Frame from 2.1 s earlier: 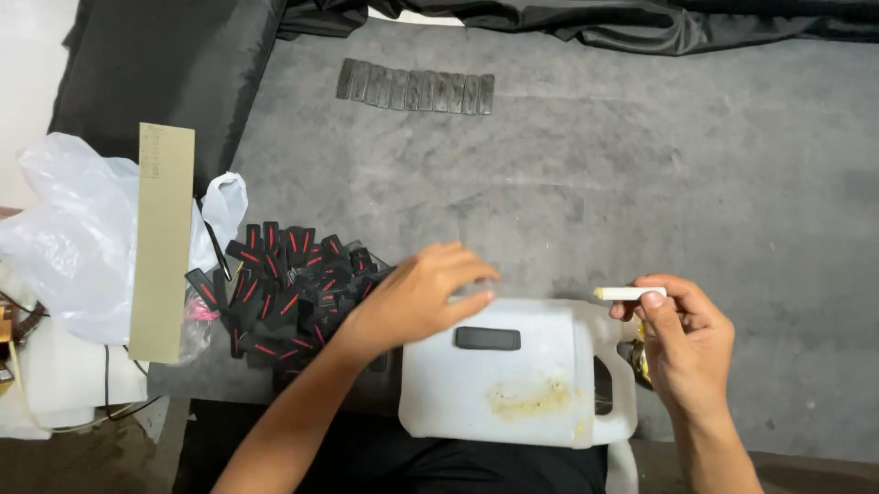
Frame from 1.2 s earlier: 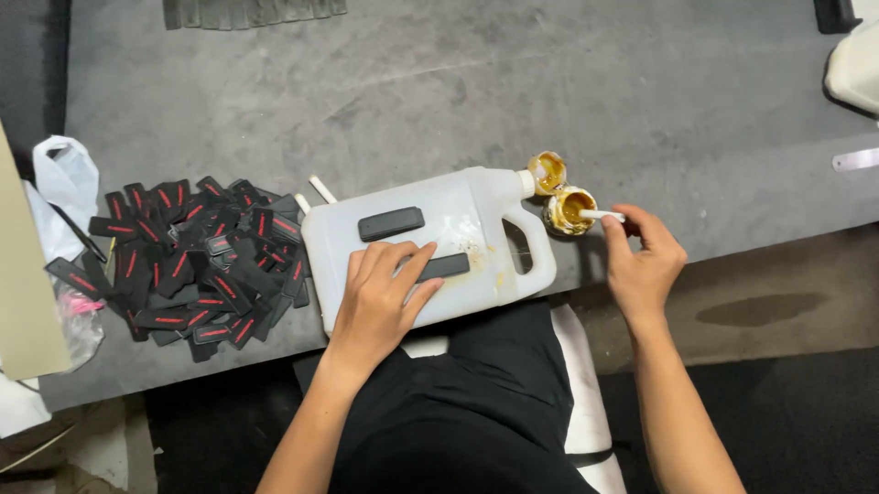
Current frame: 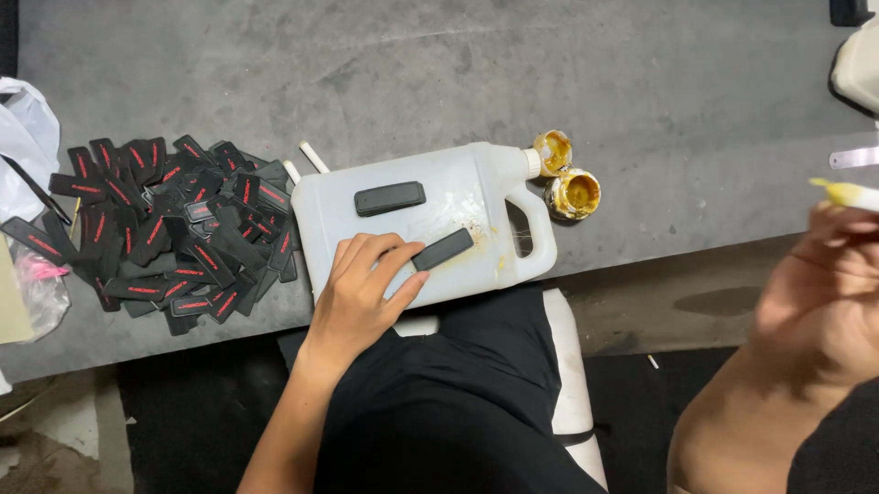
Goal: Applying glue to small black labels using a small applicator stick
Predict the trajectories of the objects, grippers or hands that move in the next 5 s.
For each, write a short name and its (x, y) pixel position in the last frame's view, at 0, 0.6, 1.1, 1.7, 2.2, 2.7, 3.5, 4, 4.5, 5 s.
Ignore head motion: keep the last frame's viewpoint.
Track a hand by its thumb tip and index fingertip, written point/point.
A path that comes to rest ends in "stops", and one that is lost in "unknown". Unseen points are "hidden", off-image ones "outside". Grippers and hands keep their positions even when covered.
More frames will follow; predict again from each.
white glue applicator stick: (852, 195) (445, 250) (433, 257) (429, 251) (413, 264) (414, 262) (422, 256) (460, 260) (434, 260) (417, 268)
small black rectangular label: (442, 250) (434, 250) (428, 250) (428, 248) (424, 251) (426, 249) (429, 249) (428, 250) (418, 253) (414, 254)
left hand: (425, 272)/(418, 248) (416, 267)/(407, 258) (410, 263)/(400, 257) (405, 263)/(394, 262) (380, 267)/(388, 254) (372, 264)/(385, 252) (369, 264)/(385, 253) (373, 263)/(389, 252) (374, 262)/(393, 246) (357, 265)/(385, 239)
right hand: outside/(876, 215) (457, 249)/(453, 247) (453, 256)/(446, 259) (443, 252)/(436, 257) (430, 260)/(424, 264) (437, 260)/(425, 266) (439, 258)/(428, 266) (474, 257)/(468, 262) (448, 266)/(436, 270) (431, 271)/(421, 277)

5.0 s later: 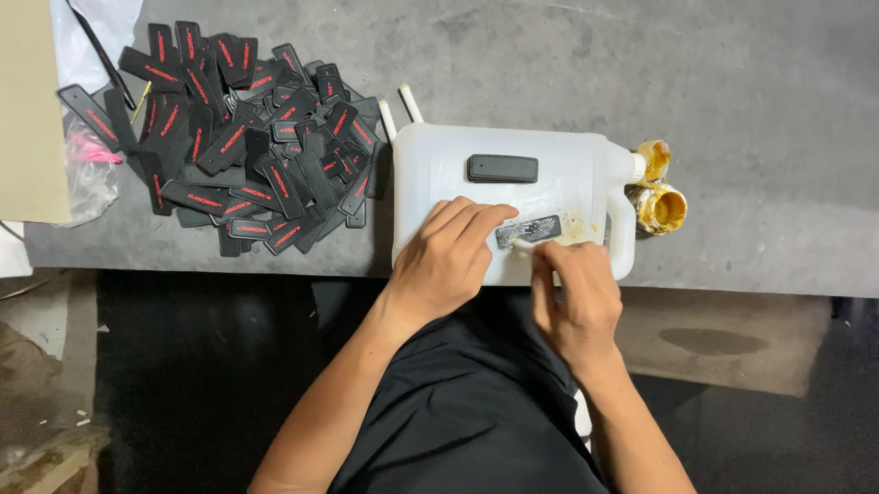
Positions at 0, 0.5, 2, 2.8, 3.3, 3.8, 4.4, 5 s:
white glue applicator stick: (526, 247) (529, 240) (580, 248) (681, 212) (766, 238) (835, 263) (591, 253) (566, 235)
left hand: (473, 229)/(514, 210) (470, 229)/(514, 208) (509, 248)/(524, 221) (517, 248)/(532, 217) (526, 256)/(535, 226) (525, 262)/(529, 228) (516, 258)/(525, 231) (516, 252)/(525, 234)
right hand: (540, 254)/(530, 257) (546, 249)/(536, 250) (599, 251)/(599, 249) (695, 212)/(693, 213) (791, 253)/(786, 247) outside/(837, 276) (608, 252)/(610, 243) (577, 248)/(569, 244)

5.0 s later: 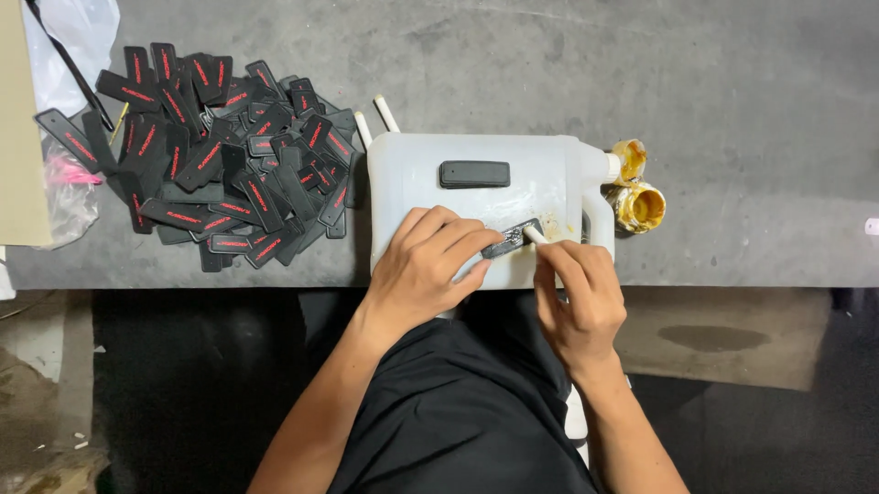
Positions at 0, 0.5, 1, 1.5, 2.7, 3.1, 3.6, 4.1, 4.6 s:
white glue applicator stick: (537, 237) (563, 236) (561, 233) (563, 234) (570, 224) (543, 229) (566, 211) stops
small black rectangular label: (512, 239) (529, 232) stops
left hand: (489, 256)/(496, 237) (488, 256)/(497, 236) (502, 251)/(504, 229) (508, 248)/(513, 230) (504, 242)/(519, 215) stops
right hand: (549, 250)/(540, 246) (574, 242)/(575, 232) (569, 241)/(568, 237) (571, 244)/(565, 241) (576, 233)/(569, 232) (561, 235)/(555, 233) (574, 215)/(569, 214) stops

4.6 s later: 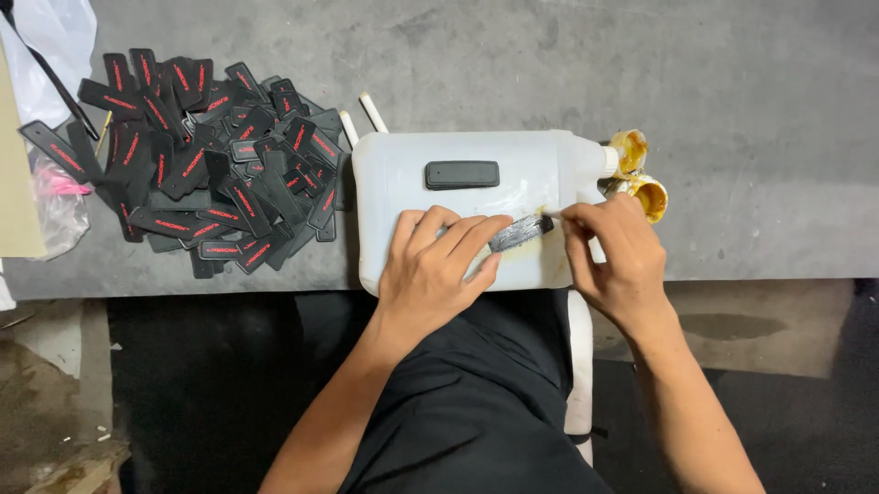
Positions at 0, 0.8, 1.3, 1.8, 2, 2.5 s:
white glue applicator stick: (554, 215) (559, 236) (531, 240) (527, 226) (528, 241) (620, 280)
left hand: (497, 250)/(508, 219) (488, 253)/(507, 222) (460, 237)/(479, 209) (459, 237)/(476, 211) (461, 237)/(478, 212) (497, 246)/(497, 232)
right hand: (573, 217)/(563, 214) (570, 242)/(561, 240) (548, 241)/(541, 240) (545, 232)/(537, 230) (535, 249)/(529, 250) (643, 281)/(635, 276)

